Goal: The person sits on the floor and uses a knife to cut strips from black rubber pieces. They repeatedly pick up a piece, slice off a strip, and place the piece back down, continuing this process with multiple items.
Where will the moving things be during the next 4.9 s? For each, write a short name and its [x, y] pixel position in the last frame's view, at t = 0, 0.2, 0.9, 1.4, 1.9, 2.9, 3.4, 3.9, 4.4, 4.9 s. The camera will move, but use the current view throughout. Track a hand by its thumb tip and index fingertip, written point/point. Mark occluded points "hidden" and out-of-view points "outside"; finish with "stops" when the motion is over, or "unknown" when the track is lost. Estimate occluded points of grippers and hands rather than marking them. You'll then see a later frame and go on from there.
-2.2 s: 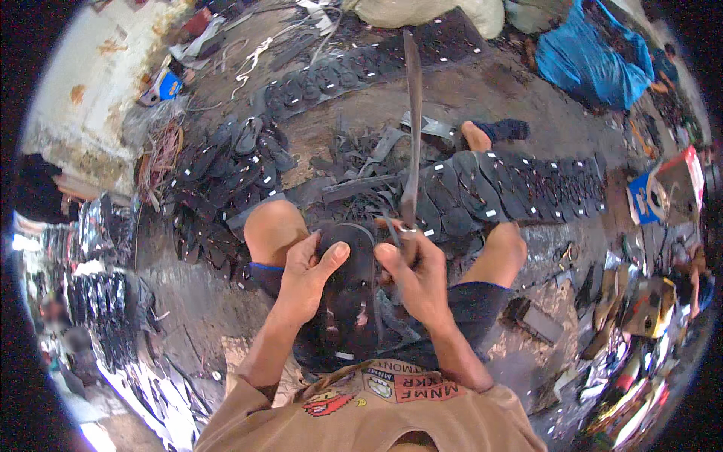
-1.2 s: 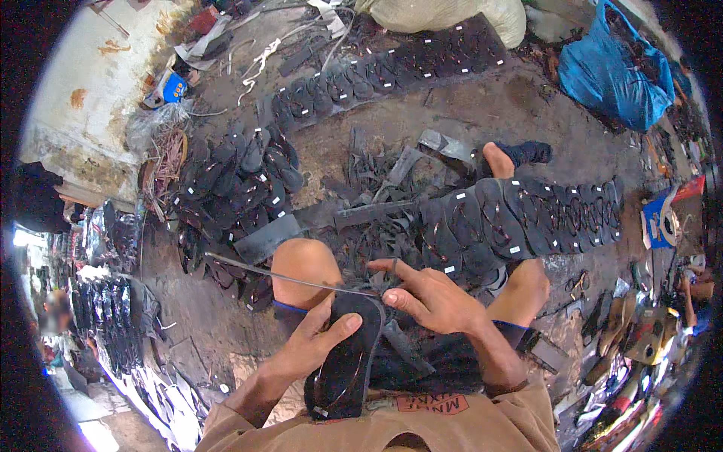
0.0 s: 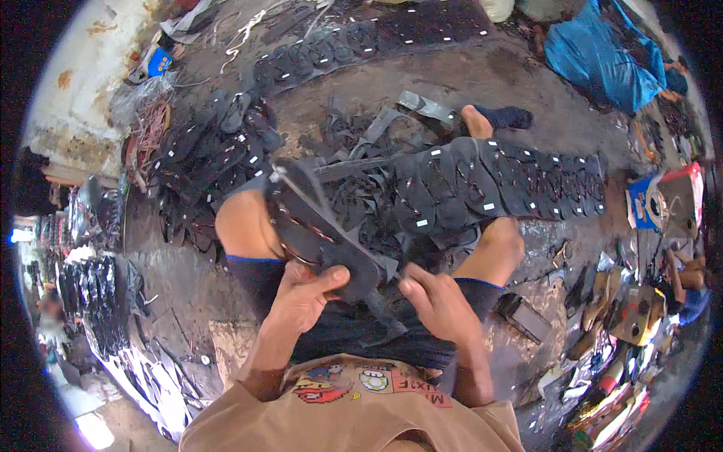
long knife: [337, 229] [504, 261] [487, 317] [411, 228] [396, 214] [391, 105] [393, 149] [342, 248] [336, 219] [400, 231]
black rubber flip-flop: [320, 235] [250, 151] hidden hidden hidden hidden hidden hidden hidden hidden
black rubber flip-flop: [413, 198] [413, 192] [412, 177] [378, 166] [380, 168] [306, 188] [302, 285] [307, 302] [351, 297] [324, 182]
black rubber flip-flop: [444, 190] [445, 186] [446, 176] [418, 170] [419, 170] [406, 191] stops
long rubber sheet of flip-flops: [500, 183] [500, 183] [506, 176] [488, 173] [482, 172] [490, 177] stops
left hand: [345, 274]/[344, 247] [253, 169]/[264, 159] [427, 196]/[409, 192] [380, 179]/[371, 183] [384, 186]/[370, 183] [303, 253]/[290, 222] [293, 210]/[307, 215] [315, 240]/[317, 233] [338, 229]/[340, 220] [322, 185]/[337, 176]
right hand: [416, 288]/[415, 282] [465, 254]/[457, 252] [515, 287]/[501, 287] [411, 269]/[411, 276] [391, 230]/[396, 233] [354, 152]/[341, 179] [388, 251]/[386, 236] [408, 293]/[414, 291] [349, 194]/[342, 183] [425, 312]/[421, 307]

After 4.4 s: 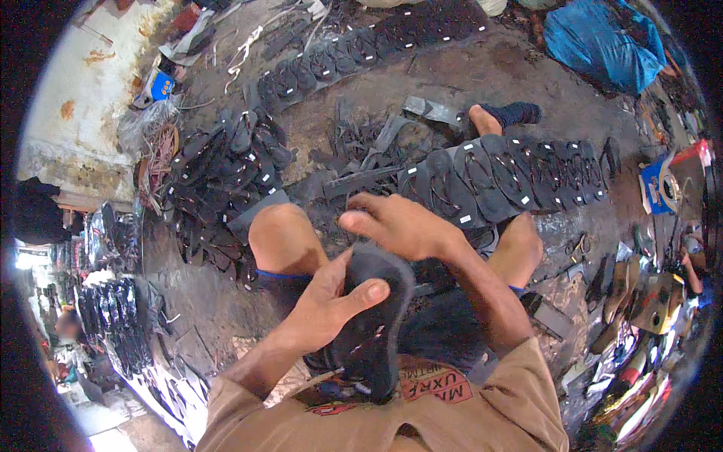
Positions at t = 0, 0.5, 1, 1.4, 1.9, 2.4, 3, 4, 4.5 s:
long knife: [351, 243] [415, 248] [383, 257] [382, 179] [347, 243] [392, 117] [316, 230] [381, 332] [323, 260]
black rubber flip-flop: [371, 322] [333, 212] [332, 248] [329, 247] [323, 245] [331, 249] [316, 244] [338, 343] [334, 330]
left hand: [352, 258]/[354, 246] [333, 217]/[347, 204] [367, 277]/[357, 250] [349, 279]/[347, 257] [335, 265]/[332, 252] [335, 280]/[327, 264] [322, 266]/[323, 255] [317, 286]/[330, 280] [336, 285]/[337, 276]
right hand: [361, 218]/[354, 206] [445, 326]/[441, 320] [445, 312]/[450, 312] [409, 253]/[405, 268] [391, 294]/[398, 296] [397, 181]/[393, 186] [369, 285]/[381, 284] [434, 387]/[433, 385] [374, 275]/[368, 260]

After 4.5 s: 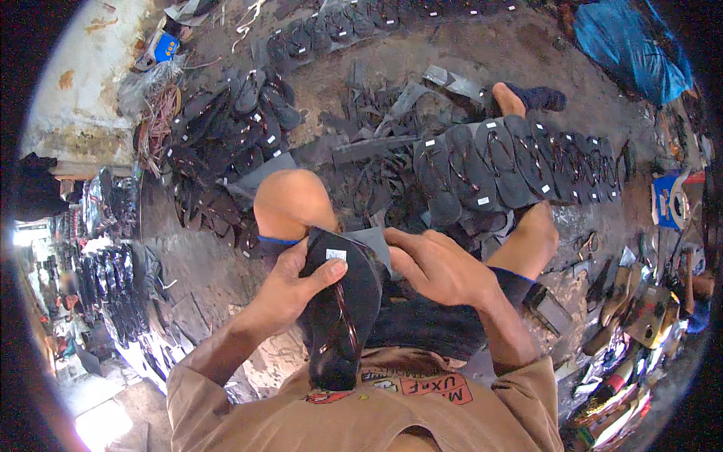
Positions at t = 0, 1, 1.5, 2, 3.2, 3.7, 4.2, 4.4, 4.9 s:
long knife: [333, 233] [406, 249] [520, 263] [526, 216] hidden [443, 93] [455, 186] [385, 295] [351, 247]
black rubber flip-flop: [341, 311] [345, 231] [220, 141] hidden hidden hidden hidden hidden hidden
black rubber flip-flop: [436, 181] [436, 181] [436, 181] [416, 138] [402, 164] [352, 199] [341, 298] [338, 321] [340, 305]
long rubber sheet of flip-flops: [515, 164] [515, 164] [515, 164] [511, 156] [500, 159] [519, 162] stops
left hand: [347, 262]/[348, 251] [373, 273]/[363, 247] [297, 173]/[296, 154] [436, 158]/[416, 167] [409, 167]/[406, 174] [369, 246]/[346, 217] [314, 218]/[332, 216] [317, 254]/[332, 246] [336, 257]/[339, 245]
right hand: [388, 254]/[381, 235] [455, 314]/[458, 309] [517, 271]/[500, 275] [490, 278]/[488, 274] [415, 181]/[424, 190] [401, 159]/[389, 171] [457, 273]/[445, 254] [429, 356]/[427, 351] [410, 308]/[417, 304]

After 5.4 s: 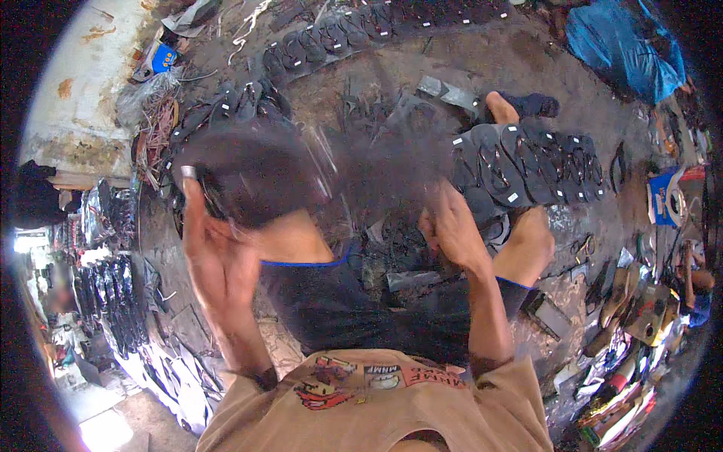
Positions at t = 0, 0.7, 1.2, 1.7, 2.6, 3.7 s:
long knife: [375, 254] [413, 243] [328, 195] [314, 202] [367, 251] [467, 303]
black rubber flip-flop: [299, 169] [359, 231] [329, 240] [327, 250] [332, 347] [352, 245]
left hand: [247, 204]/[262, 187] [382, 249]/[374, 226] [361, 282]/[356, 256] [336, 281]/[342, 271] [335, 273]/[351, 264] [349, 227]/[358, 207]
right hand: [425, 194]/[410, 194] [450, 313]/[455, 310] [391, 274]/[394, 252] [378, 268]/[380, 251] [427, 324]/[424, 320] [472, 306]/[461, 295]

